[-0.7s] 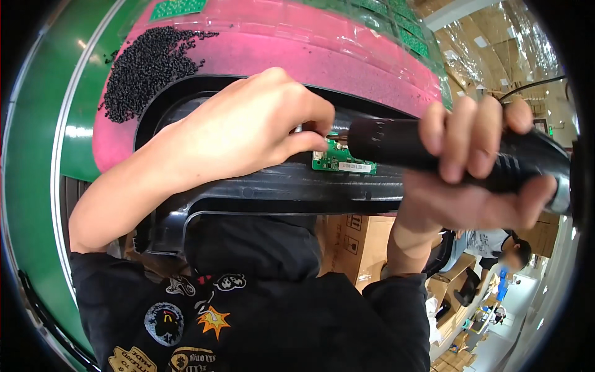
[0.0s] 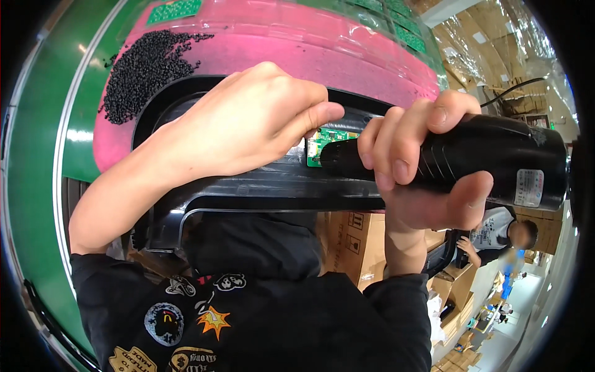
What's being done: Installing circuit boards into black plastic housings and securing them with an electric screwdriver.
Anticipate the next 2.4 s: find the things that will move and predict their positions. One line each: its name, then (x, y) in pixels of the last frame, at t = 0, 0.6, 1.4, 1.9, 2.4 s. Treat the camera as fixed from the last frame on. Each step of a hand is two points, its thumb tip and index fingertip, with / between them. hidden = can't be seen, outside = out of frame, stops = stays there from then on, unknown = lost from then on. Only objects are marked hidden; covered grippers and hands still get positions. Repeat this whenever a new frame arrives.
black electric screwdriver: (451, 158) (446, 136) (463, 193) (467, 198) (480, 176)
left hand: (321, 111)/(295, 120) (301, 138)/(300, 122) (304, 159)/(301, 141) (317, 171)/(327, 150) (338, 102)/(315, 93)
right hand: (517, 186)/(440, 101) (507, 167)/(404, 71) (520, 265)/(470, 121) (534, 297)/(545, 198) (522, 214)/(495, 141)

